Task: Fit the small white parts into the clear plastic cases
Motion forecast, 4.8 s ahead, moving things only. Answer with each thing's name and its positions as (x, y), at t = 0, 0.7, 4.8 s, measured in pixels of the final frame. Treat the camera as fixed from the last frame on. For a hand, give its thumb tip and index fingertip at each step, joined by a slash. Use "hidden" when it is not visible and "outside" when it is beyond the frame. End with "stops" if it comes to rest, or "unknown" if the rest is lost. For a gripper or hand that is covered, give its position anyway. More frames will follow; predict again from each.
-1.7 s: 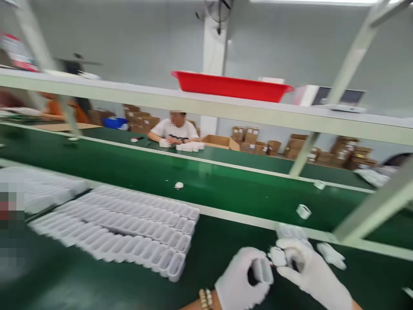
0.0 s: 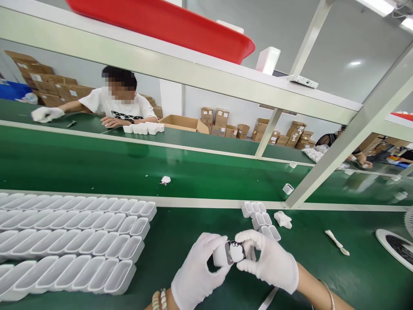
white plastic case: (223, 255) (224, 256) (280, 198)
small white insert with circuit board: (166, 180) (166, 180) (240, 227)
left hand: (223, 259)/(229, 241) (222, 260)/(228, 243) (225, 240)/(225, 222)
right hand: (239, 268)/(234, 244) (229, 271)/(234, 257) (241, 239)/(237, 221)

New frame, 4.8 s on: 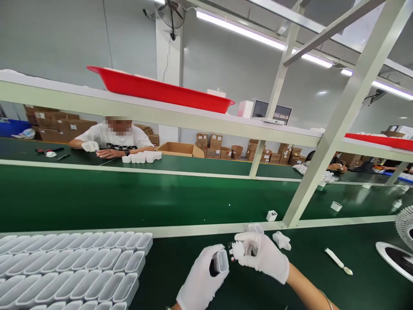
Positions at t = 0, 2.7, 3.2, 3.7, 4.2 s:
white plastic case: (221, 261) hidden hidden (232, 213) (242, 213)

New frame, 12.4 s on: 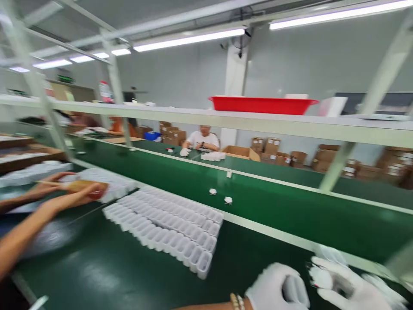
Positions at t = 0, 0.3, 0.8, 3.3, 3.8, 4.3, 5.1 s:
white plastic case: (296, 291) (298, 303) outside hidden (371, 239) stops
small white insert with circuit board: (321, 277) outside outside hidden hidden hidden hidden
white plastic case: hidden (375, 308) (375, 308) hidden (296, 275) (293, 270) (298, 275)
small white insert with circuit board: (228, 200) (228, 200) (228, 200) (228, 200) (228, 200) (242, 214) (308, 283)
left hand: outside/(300, 282) outside/(302, 287) outside/(305, 302) unknown
right hand: (310, 277)/(304, 259) outside/(314, 290) outside/(311, 303) unknown

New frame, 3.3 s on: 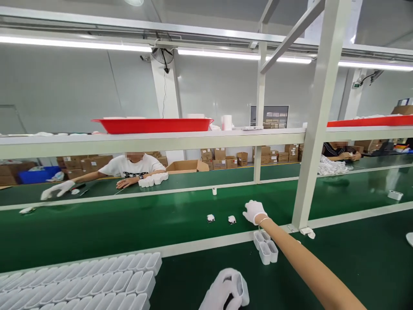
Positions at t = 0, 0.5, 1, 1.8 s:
small white insert with circuit board: (232, 220) (232, 220) (233, 233) (238, 274)

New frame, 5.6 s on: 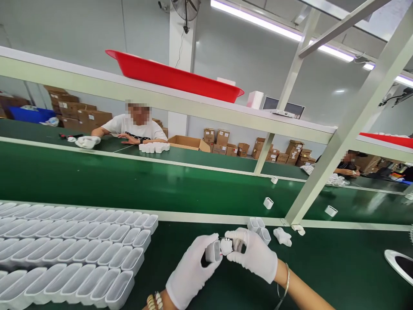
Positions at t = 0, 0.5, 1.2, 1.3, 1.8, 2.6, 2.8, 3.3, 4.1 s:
white plastic case: (214, 251) (213, 254) (213, 257) (214, 256) (214, 258) (214, 260) (218, 264) (225, 272) (225, 272)
small white insert with circuit board: (226, 246) (225, 253) (226, 255) (226, 254) (226, 257) (225, 259) (225, 264) (227, 272) (224, 272)
left hand: (214, 257)/(218, 238) (214, 259)/(220, 241) (215, 262)/(221, 246) (215, 261)/(221, 245) (215, 264)/(223, 249) (216, 267)/(224, 250) (216, 273)/(226, 255) (218, 284)/(232, 259) (219, 283)/(226, 255)
right hand: (230, 258)/(223, 242) (229, 265)/(222, 256) (232, 266)/(230, 261) (232, 266)/(232, 262) (231, 270)/(229, 264) (223, 281)/(218, 243) (226, 292)/(217, 238) (227, 290)/(209, 273) (225, 272)/(208, 274)

